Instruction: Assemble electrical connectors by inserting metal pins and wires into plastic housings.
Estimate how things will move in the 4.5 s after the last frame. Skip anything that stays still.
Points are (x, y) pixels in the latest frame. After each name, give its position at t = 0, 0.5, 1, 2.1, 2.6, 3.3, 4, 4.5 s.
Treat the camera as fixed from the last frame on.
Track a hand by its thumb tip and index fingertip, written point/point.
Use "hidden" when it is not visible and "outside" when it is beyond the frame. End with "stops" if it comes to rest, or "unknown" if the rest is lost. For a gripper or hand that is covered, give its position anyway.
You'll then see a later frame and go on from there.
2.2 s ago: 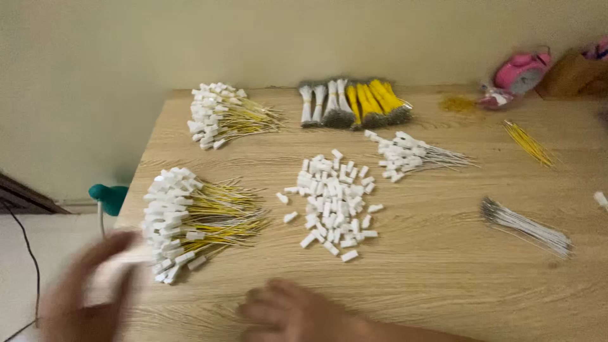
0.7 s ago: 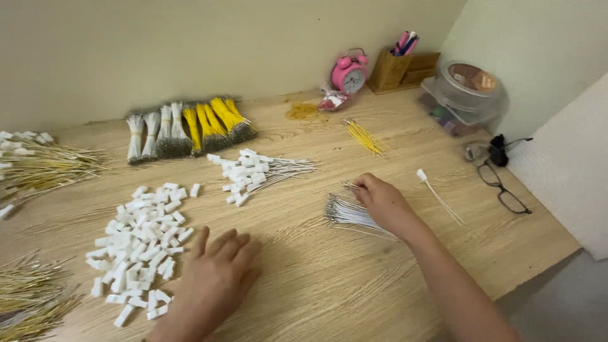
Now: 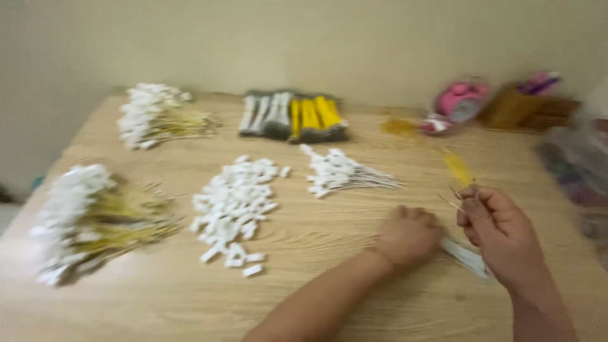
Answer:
small bunch of white wires: (465, 201) (369, 195) (379, 175) (365, 190) (363, 192) (359, 197) (382, 181) (381, 192)
white plastic connector housing: hidden hidden hidden (336, 191) (338, 195) (344, 195) (344, 211) (345, 222)
left hand: (439, 247)/(436, 232) (317, 133)/(332, 128) (315, 172)/(306, 163) (328, 192)/(330, 183) (330, 196)/(331, 187) (332, 195)/(334, 189) (344, 220)/(341, 211) (287, 265)/(286, 250)
right hand: (472, 200)/(458, 200) (372, 206)/(366, 206) (367, 185)/(362, 183) (358, 198)/(355, 204) (355, 200)/(350, 204) (349, 205)/(350, 206) (380, 180)/(371, 182) (370, 200)/(370, 200)

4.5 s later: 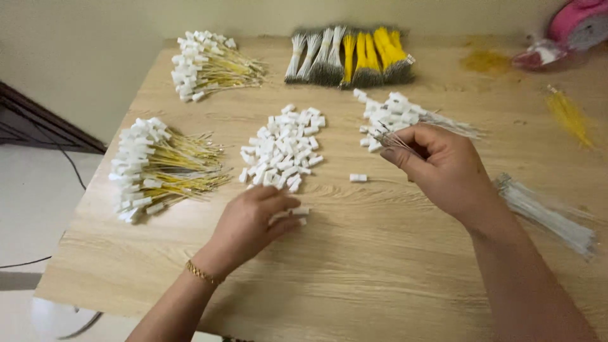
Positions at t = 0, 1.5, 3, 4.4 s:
small bunch of white wires: (401, 143) (388, 158) (367, 164) (352, 175)
white plastic connector housing: (300, 211) (342, 154) (348, 163) (336, 174)
left hand: (299, 220)/(298, 206) (325, 149)/(334, 151) (336, 159)/(335, 156) (281, 154)/(299, 156)
right hand: (387, 153)/(388, 153) (367, 165)/(363, 158) (359, 173)/(364, 179) (351, 182)/(364, 188)

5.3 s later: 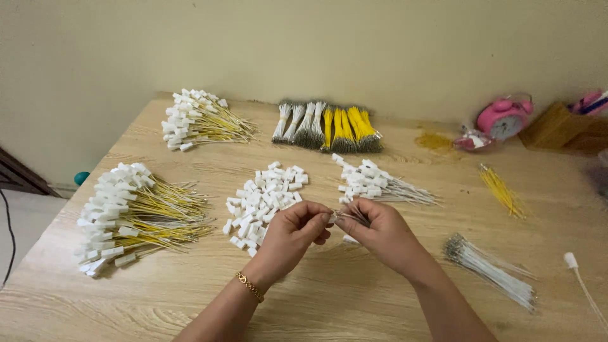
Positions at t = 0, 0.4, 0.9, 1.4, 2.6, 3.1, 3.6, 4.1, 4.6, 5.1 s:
small bunch of white wires: (355, 215) (360, 211) (360, 213) (358, 214) (346, 219) (358, 209) (366, 204) (366, 198) (361, 212) (359, 210)
white plastic connector housing: (332, 218) (322, 210) (325, 215) (325, 211) (326, 215) (351, 225) stops
white plastic connector housing: hidden hidden hidden hidden hidden (273, 253) (281, 261) (345, 201) (338, 211) (326, 203)
left hand: (326, 217)/(330, 214) (314, 210)/(326, 198) (320, 216)/(322, 197) (318, 212)/(320, 201) (324, 217)/(323, 208) (280, 264)/(277, 256) (283, 268)/(280, 266) (335, 205)/(341, 199) (334, 208)/(336, 208) (317, 199)/(322, 189)
right hand: (341, 222)/(342, 222) (346, 218)/(343, 214) (345, 222)/(344, 215) (344, 223)/(345, 218) (339, 224)/(343, 223) (365, 224)/(362, 222) (356, 212)/(354, 212) (361, 208)/(356, 207) (348, 219)/(349, 213) (349, 219)/(348, 219)

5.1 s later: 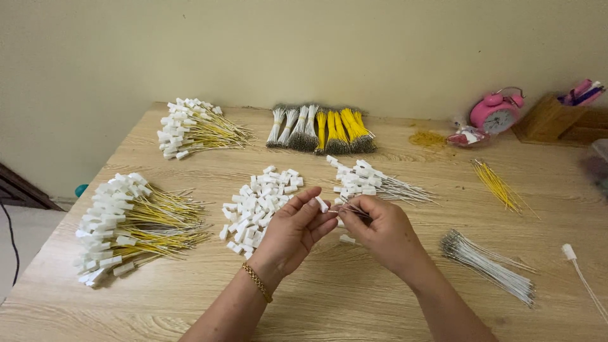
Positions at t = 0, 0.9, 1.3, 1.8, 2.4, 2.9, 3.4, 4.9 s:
small bunch of white wires: (353, 210) (351, 211) (356, 206) (355, 200) (342, 221) (338, 221) (344, 220) (343, 223)
white plastic connector housing: (321, 204) (331, 209) (338, 218) (346, 228) hidden hidden hidden hidden
left hand: (313, 200)/(317, 191) (326, 206)/(329, 201) (307, 210)/(301, 178) (282, 257)/(264, 244) (278, 242)/(274, 241) (317, 226)/(321, 217) (321, 224)/(323, 221) (310, 214)/(316, 212)
right hand: (344, 218)/(343, 219) (342, 218)/(344, 220) (354, 220)/(353, 222) (351, 207)/(350, 205) (337, 226)/(335, 224) (332, 227)/(333, 223) (334, 230)/(332, 227) (334, 231)/(333, 229)

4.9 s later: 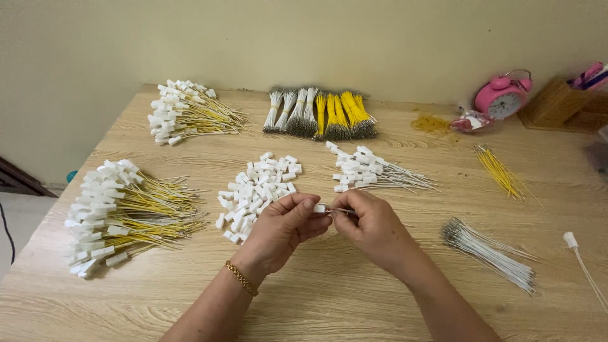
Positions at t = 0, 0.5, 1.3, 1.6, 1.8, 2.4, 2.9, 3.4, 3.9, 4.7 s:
small bunch of white wires: (342, 210) (341, 212) (345, 201) (344, 204) (341, 202) (346, 203) (343, 203) (344, 205) (359, 197) (338, 208)
white plastic connector housing: (320, 208) (323, 209) (341, 219) stops
white plastic connector housing: hidden hidden hidden hidden (297, 192) (317, 196) (320, 198) (322, 201) (346, 209) hidden
left hand: (308, 201)/(314, 199) (315, 205)/(318, 195) (275, 225)/(277, 213) (277, 218)/(280, 207) (300, 201)/(303, 188) (308, 198)/(312, 184) (312, 202)/(315, 189) (315, 206)/(317, 193) (264, 194)/(265, 183) (311, 222)/(304, 208)
right hand: (333, 218)/(332, 216) (338, 223)/(331, 217) (346, 205)/(344, 203) (343, 210)/(341, 204) (342, 213)/(339, 207) (338, 211)/(340, 209) (342, 207)/(335, 204) (337, 208)/(336, 208) (365, 207)/(361, 203) (340, 214)/(336, 214)

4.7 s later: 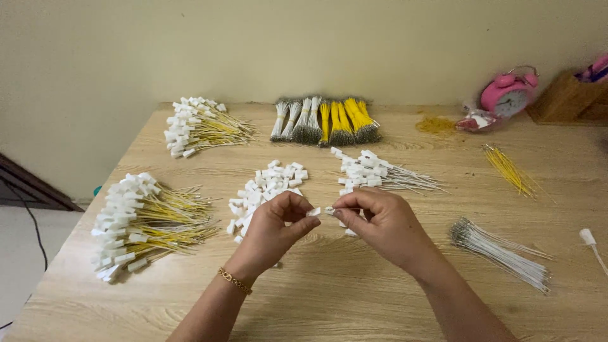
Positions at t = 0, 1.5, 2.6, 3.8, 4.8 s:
white plastic connector housing: (313, 212) (316, 215) (373, 222) (373, 222) hidden
white plastic connector housing: hidden hidden hidden (349, 219) (332, 211)
few white wires with metal pins: hidden hidden hidden (520, 198) (349, 206)
left hand: (315, 223)/(309, 211) (322, 219)/(315, 208) (292, 214)/(295, 211) (346, 227)/(348, 220) (324, 213)/(328, 212)
right hand: (341, 214)/(337, 214) (331, 220)/(331, 220) (431, 196)/(430, 195) (519, 207)/(526, 212) (351, 212)/(345, 215)

